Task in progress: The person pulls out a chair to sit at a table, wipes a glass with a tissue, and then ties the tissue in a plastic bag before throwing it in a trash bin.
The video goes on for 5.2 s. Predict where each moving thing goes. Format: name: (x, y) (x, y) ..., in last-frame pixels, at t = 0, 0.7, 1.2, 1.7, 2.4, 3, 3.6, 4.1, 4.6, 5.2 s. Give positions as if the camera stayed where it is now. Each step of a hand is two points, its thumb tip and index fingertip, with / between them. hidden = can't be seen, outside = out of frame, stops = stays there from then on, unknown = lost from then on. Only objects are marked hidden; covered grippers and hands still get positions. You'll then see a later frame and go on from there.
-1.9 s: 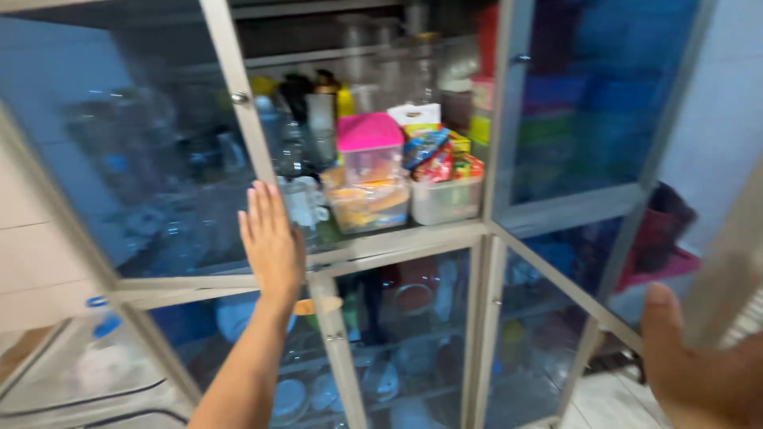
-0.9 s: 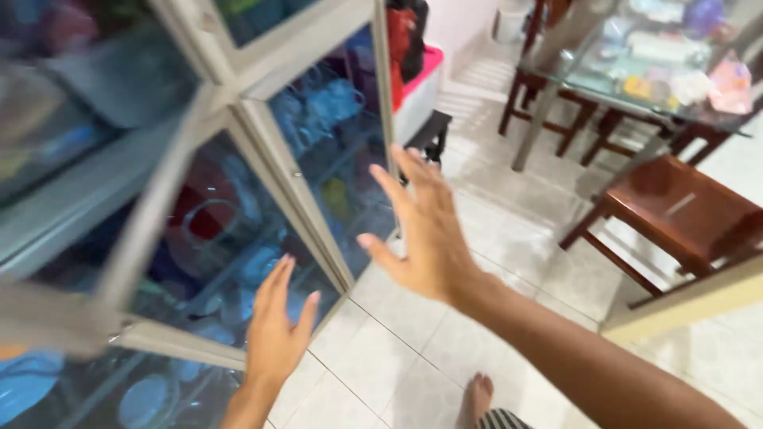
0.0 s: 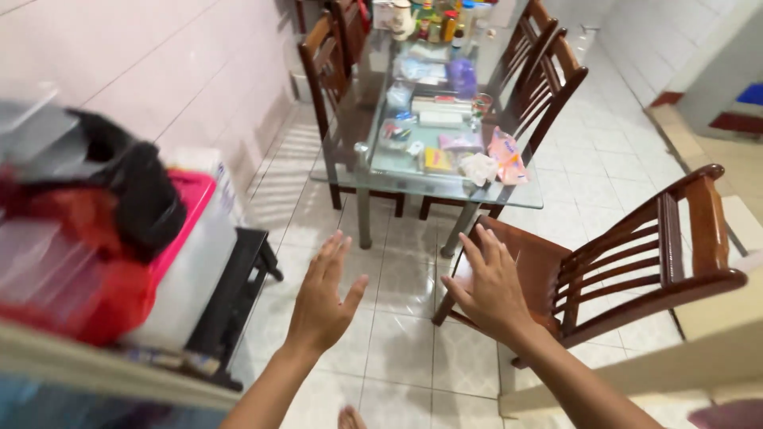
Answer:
wooden slat-back chair: (584, 276) (584, 276) (584, 276) (601, 279) (515, 270) (430, 258) (424, 255) (413, 225) (419, 210) (422, 203)
left hand: (364, 278)/(346, 238) (423, 160)/(420, 141) (500, 158)/(500, 144) (564, 202)/(571, 191) (537, 276)/(551, 253) (393, 259)/(394, 251) (388, 264)/(384, 256) (386, 222)/(384, 219) (399, 192)/(397, 186) (403, 189)/(389, 187)
right hand: (446, 280)/(464, 235) (479, 171)/(502, 148) (567, 183)/(597, 165) (667, 246)/(709, 262) (579, 250)/(585, 249) (472, 282)/(476, 272) (442, 287)/(461, 281) (447, 232)/(454, 230) (455, 201)/(457, 196) (467, 195)/(462, 194)

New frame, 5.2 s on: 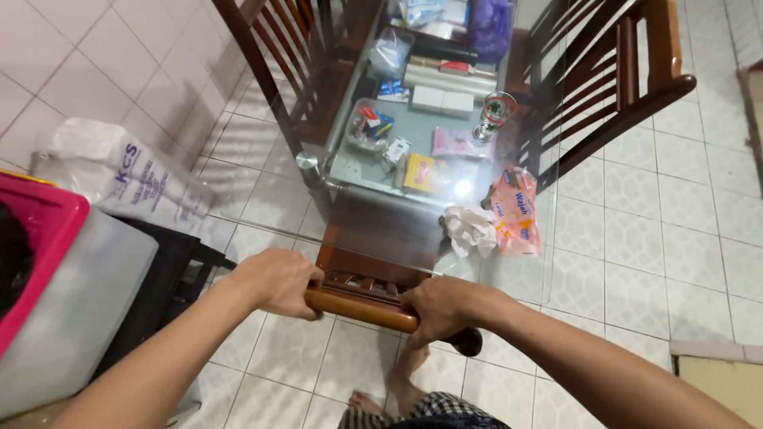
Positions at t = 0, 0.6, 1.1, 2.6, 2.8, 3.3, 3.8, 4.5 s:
crumpled white tissue: (470, 230) (470, 230) (468, 243) (435, 165) (437, 163) (447, 129) (532, 117) (696, 55)
pink tissue pack: (515, 211) (515, 211) (510, 208) (473, 179) stops
stemmed glass with red and green pattern: (495, 114) (495, 114) (495, 114) (498, 109) (501, 106) (515, 102) (593, 97) outside
left hand: (313, 317)/(301, 293) (451, 260)/(448, 211) (454, 239)/(460, 231) (430, 148)/(421, 164) (429, 144)/(424, 163) (452, 130)/(440, 135) (547, 115)/(533, 124) (697, 33)/(691, 51)
right hand: (413, 350)/(415, 320) (491, 233)/(498, 191) (514, 223)/(511, 186) (482, 136)/(509, 111) (482, 126)/(499, 105) (500, 121)/(506, 100) (578, 115)/(572, 97) outside/(728, 40)

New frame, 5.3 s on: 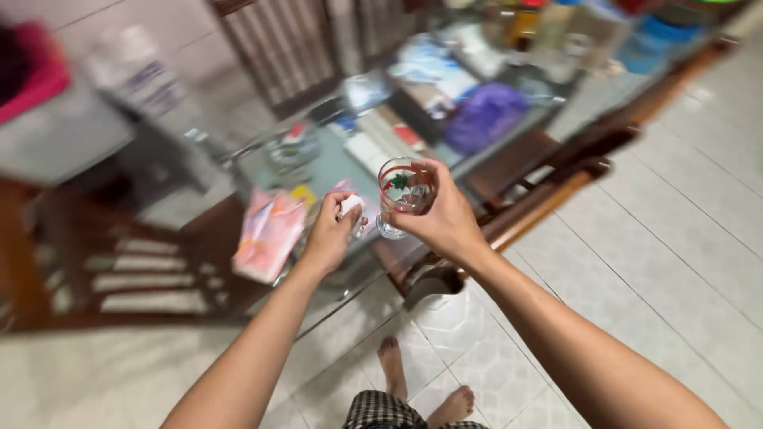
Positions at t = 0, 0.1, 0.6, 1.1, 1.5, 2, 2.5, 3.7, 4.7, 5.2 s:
crumpled white tissue: (351, 207) (312, 223) (146, 232) (124, 174) (99, 132) (156, 113) (215, 107) (235, 100) stops
stemmed glass with red and green pattern: (405, 192) (363, 194) (220, 193) (198, 163) (188, 137) (231, 122) (273, 109) (268, 113) stops
left hand: (357, 208)/(356, 197) (321, 223)/(318, 212) (151, 234)/(147, 223) (121, 177)/(122, 163) (97, 135)/(106, 123) (152, 114)/(165, 107) (214, 104)/(229, 101) outside (353, 19)/(366, 22) (397, 28)/(411, 40)
right hand: (389, 216)/(416, 164) (347, 218)/(373, 166) (196, 220)/(225, 180) (170, 173)/(200, 147) (161, 138)/(193, 121) (202, 118)/(232, 117) (258, 93)/(279, 99) outside outside outside

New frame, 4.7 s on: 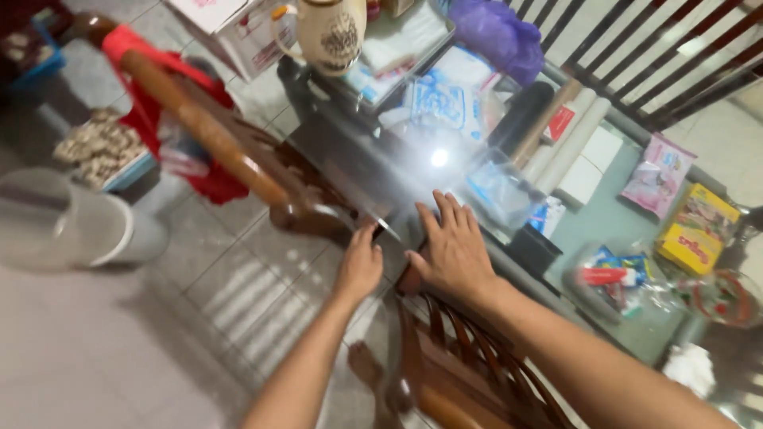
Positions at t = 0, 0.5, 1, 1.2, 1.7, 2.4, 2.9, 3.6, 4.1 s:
blue-printed packet of plastic bags: (444, 110) (439, 108) (401, 170) (367, 226) (385, 250) (504, 225) (532, 230) (453, 240) (444, 225)
white plastic bag: hidden hidden hidden hidden hidden hidden (558, 192) (604, 179) (523, 196)
left hand: (379, 245)/(374, 225) (408, 161)/(414, 142) (388, 196)/(387, 192) (371, 255)/(370, 247) (371, 280)/(382, 252) (491, 222)/(491, 193) (519, 220)/(523, 202) (457, 220)/(450, 211) (444, 194)/(444, 201)
right hand: (410, 253)/(424, 199) (390, 198)/(407, 157) (381, 209)/(397, 167) (377, 243)/(380, 200) (414, 259)/(385, 216) (530, 207)/(525, 208) (579, 184)/(564, 185) (725, 139)/(700, 144) (620, 181)/(640, 180)

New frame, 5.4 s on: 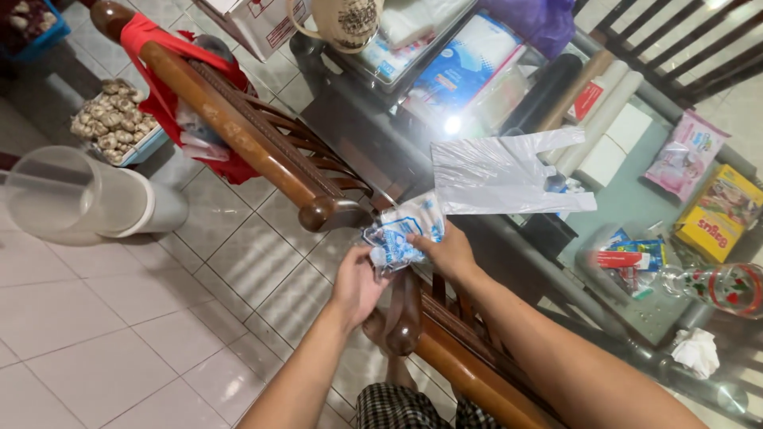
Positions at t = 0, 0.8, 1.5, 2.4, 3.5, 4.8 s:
blue-printed packet of plastic bags: (403, 234) (420, 127) (446, 121) stops
white plastic bag: (501, 174) (501, 174) (464, 184) (649, 321) outside outside
left hand: (372, 241)/(391, 236) (420, 151)/(423, 144) (396, 220)/(398, 229) (754, 329)/(708, 314) outside outside
right hand: (410, 238)/(419, 229) (443, 259)/(453, 223) (467, 220)/(467, 206) (701, 308)/(649, 287) outside outside

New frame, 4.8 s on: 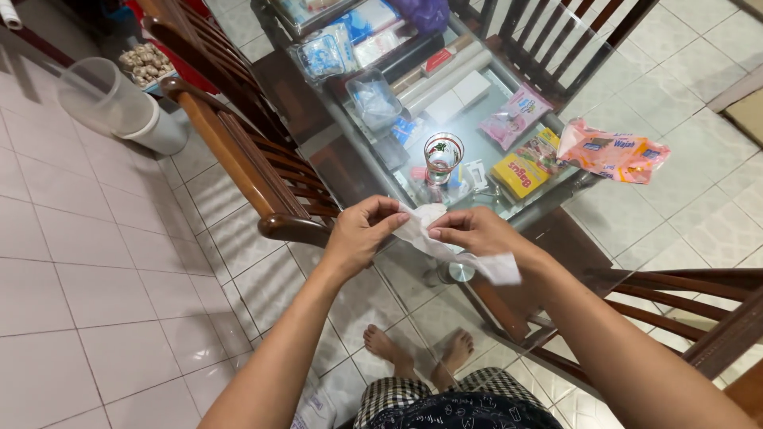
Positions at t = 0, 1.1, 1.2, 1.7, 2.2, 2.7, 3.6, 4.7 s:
white plastic bag: (447, 242) (435, 245) (436, 246) (441, 256) (430, 247) (444, 253) (417, 239) (400, 206)
left hand: (403, 216)/(402, 212) (403, 222)/(401, 212) (398, 217)/(392, 206) (431, 234)/(436, 244) (420, 234)/(424, 242) (424, 240)/(425, 243) (410, 232)/(398, 206) (367, 173)/(380, 174)
right hand: (435, 234)/(428, 234) (432, 239)/(443, 242) (435, 239)/(445, 241) (442, 244)/(449, 247) (435, 240)/(434, 241) (438, 229)/(429, 235) (435, 223)/(429, 222) (435, 214)/(428, 220)

